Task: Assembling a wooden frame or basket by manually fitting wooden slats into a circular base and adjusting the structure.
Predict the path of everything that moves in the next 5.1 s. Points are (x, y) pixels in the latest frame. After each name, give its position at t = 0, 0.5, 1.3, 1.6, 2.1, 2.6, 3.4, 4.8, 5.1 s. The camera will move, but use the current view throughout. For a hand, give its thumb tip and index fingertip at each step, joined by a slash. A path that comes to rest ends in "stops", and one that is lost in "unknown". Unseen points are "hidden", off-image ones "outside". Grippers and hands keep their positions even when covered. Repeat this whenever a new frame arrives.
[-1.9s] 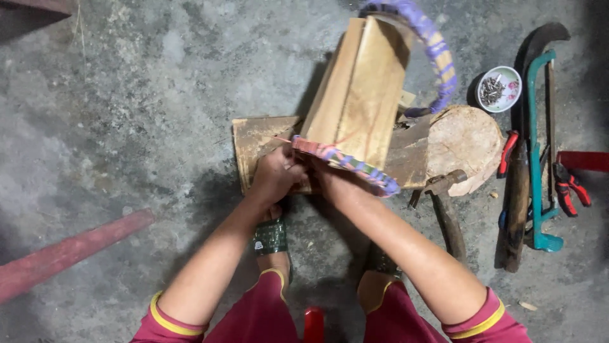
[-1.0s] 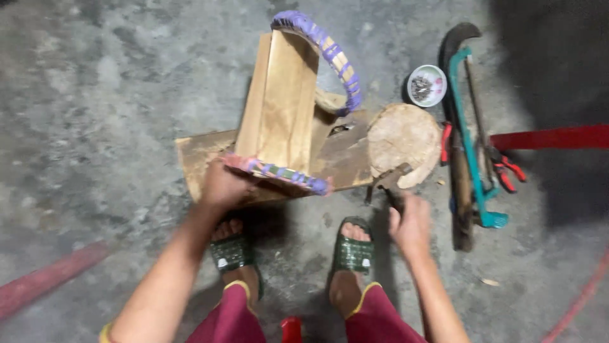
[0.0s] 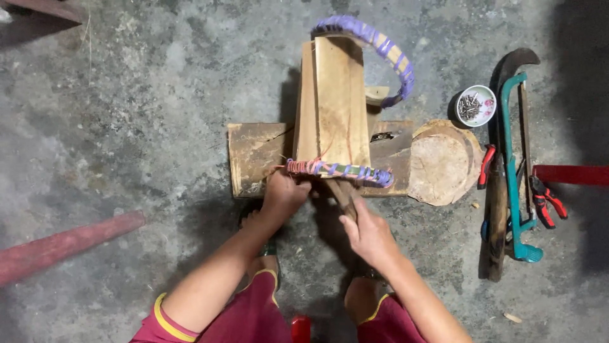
wooden slat basket frame with wrapped rim: (335, 114) (328, 110) (331, 114) (334, 116) (334, 118) (290, 128) (310, 135) (322, 142) (302, 139)
purple-wrapped hoop with one attached slat: (364, 61) (356, 62) (357, 55) (353, 47) (353, 47) (353, 47) (361, 27) (345, 66) (353, 70)
wooden-handled claw hammer: (346, 202) (339, 206) (346, 210) (360, 213) (428, 246) (423, 258) stops
left hand: (312, 179)/(303, 176) (309, 171)/(297, 170) (300, 180)/(298, 176) (300, 175)/(299, 172) (297, 179)/(292, 172) (278, 181)/(276, 182) (286, 184)/(277, 184) (298, 170)/(269, 132) (270, 158)/(262, 132)
right hand: (340, 217)/(347, 201) (346, 227)/(351, 199) (352, 231)/(352, 201) (360, 235)/(363, 217) (427, 262)/(442, 245) (418, 188)/(416, 172) (419, 84)/(423, 64) (363, 98)/(364, 100) (350, 119)/(351, 103)

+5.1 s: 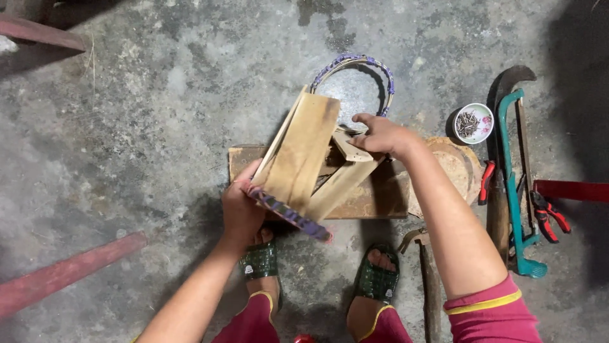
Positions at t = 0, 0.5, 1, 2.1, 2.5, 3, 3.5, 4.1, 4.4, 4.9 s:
wooden slat basket frame with wrapped rim: (303, 167) (295, 172) (287, 176) (251, 173) stops
purple-wrapped hoop with one attached slat: (354, 92) (352, 96) (364, 87) (424, 296) outside outside (493, 221) (366, 173) (357, 254) (306, 319)
left hand: (271, 182)/(264, 157) (259, 191)/(255, 176) (260, 202)/(241, 194) outside/(434, 338) outside outside (255, 305)/(252, 256) (295, 326)/(290, 329) (227, 293)/(217, 307) (316, 323)/(335, 278)
right hand: (352, 140)/(353, 123) (377, 112)/(393, 99) (385, 106)/(394, 100) (438, 298)/(411, 293) outside outside/(508, 342) (445, 252)/(435, 239) (385, 235)/(384, 207) (406, 258)/(422, 231) (362, 303)/(380, 301)

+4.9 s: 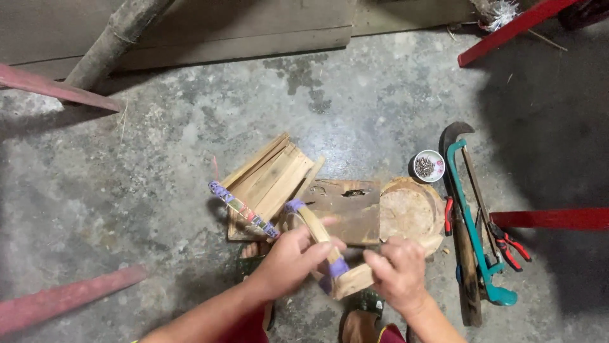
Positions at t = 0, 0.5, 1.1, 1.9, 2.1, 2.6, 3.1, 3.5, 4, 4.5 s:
wooden slat basket frame with wrapped rim: (267, 186) (267, 186) (267, 186) (267, 186) (267, 186) (267, 186) (267, 186) (264, 185) (280, 178) (292, 164)
purple-wrapped hoop with one attached slat: (319, 248) (367, 251) (362, 219) (325, 227) (349, 201) (416, 246) (470, 209) (371, 141) (422, 109) (348, 193)
left hand: (326, 248)/(337, 230) (347, 306)/(362, 300) (372, 284)/(380, 256) (302, 257)/(307, 261) (327, 245)/(341, 240) (387, 293)/(398, 287) (201, 214)/(205, 202) (230, 205)/(222, 195) (253, 211)/(244, 197) (276, 267)/(274, 267)
right hand: (358, 257)/(370, 253) (387, 288)/(391, 250) (372, 272)/(362, 257) (477, 283)/(478, 275) (459, 284)/(457, 277) (405, 294)/(397, 261) (423, 251)/(421, 251) (362, 183)/(369, 180) (430, 150)/(433, 140) (347, 234)/(344, 220)

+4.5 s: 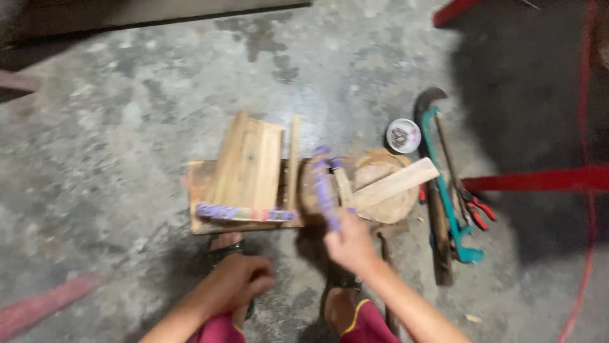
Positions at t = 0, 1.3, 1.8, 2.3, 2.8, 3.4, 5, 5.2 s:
purple-wrapped hoop with one attached slat: (333, 189) (306, 199) (287, 203) (262, 210) (226, 219) (195, 270) (440, 240) (386, 245)
round wooden disc: (383, 191) (383, 191) (383, 191) (383, 191) (383, 191) (415, 175) (399, 191) (399, 191)
left hand: (267, 283)/(264, 282) (305, 256)/(317, 246) unknown
right hand: (337, 233)/(332, 218) (392, 317)/(401, 302) (404, 341)/(400, 335) (439, 253)/(454, 240) (408, 224)/(419, 204) (431, 191)/(427, 178) (429, 288)/(439, 273) (421, 279)/(405, 259)

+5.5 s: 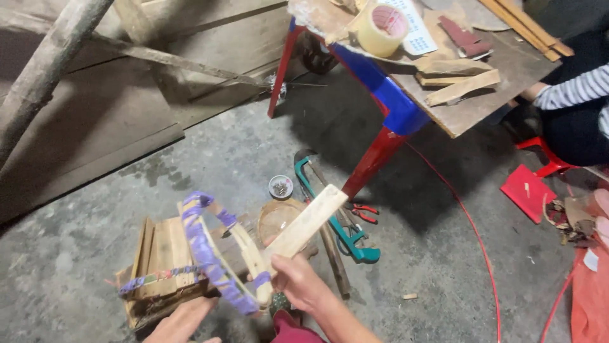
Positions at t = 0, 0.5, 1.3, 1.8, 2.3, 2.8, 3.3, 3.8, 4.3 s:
purple-wrapped hoop with one attached slat: (226, 252) (180, 289) (165, 222) (157, 190) (191, 206) (225, 262) (222, 275) (220, 287) (230, 280)
reddish-brown sandpaper: (464, 37) (464, 37) (464, 37) (406, 106) (367, 154) (257, 223) (255, 231) (253, 237) (277, 236)
left hand: (219, 342)/(212, 304) (250, 302)/(255, 279) unknown
right hand: (274, 262)/(264, 243) (258, 275)/(247, 253) unknown

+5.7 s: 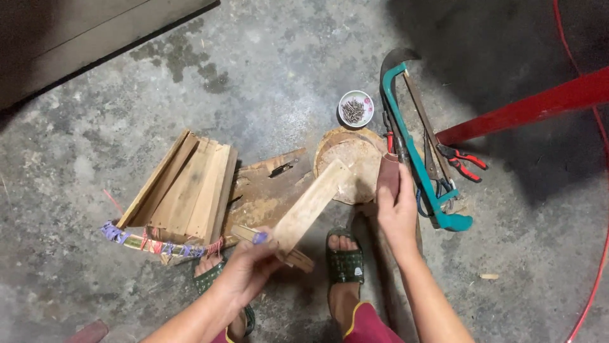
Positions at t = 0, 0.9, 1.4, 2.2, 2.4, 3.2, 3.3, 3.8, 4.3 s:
purple-wrapped hoop with one attached slat: (272, 246) (280, 252) (274, 252) (259, 239) (260, 236) (259, 228) (262, 219) (265, 228) (278, 236)
reddish-brown sandpaper: (387, 178) (315, 220) (337, 180) (319, 201) (300, 240) (390, 198) (379, 222) (300, 246) (334, 202)
left hand: (276, 249)/(275, 246) (267, 251)/(267, 240) (269, 252)/(270, 249) (292, 268)/(289, 249) (296, 264)/(298, 253) (296, 277)/(299, 252) (297, 265)/(299, 250) (274, 242)/(278, 227) (263, 243)/(268, 221)
right hand: (384, 191)/(397, 165) (314, 228)/(303, 214) (354, 197)/(341, 173) (338, 200)/(318, 194) (299, 248)/(288, 239) (385, 211)/(391, 186) (382, 229)/(382, 209) (310, 253)/(300, 238) (350, 213)/(338, 192)

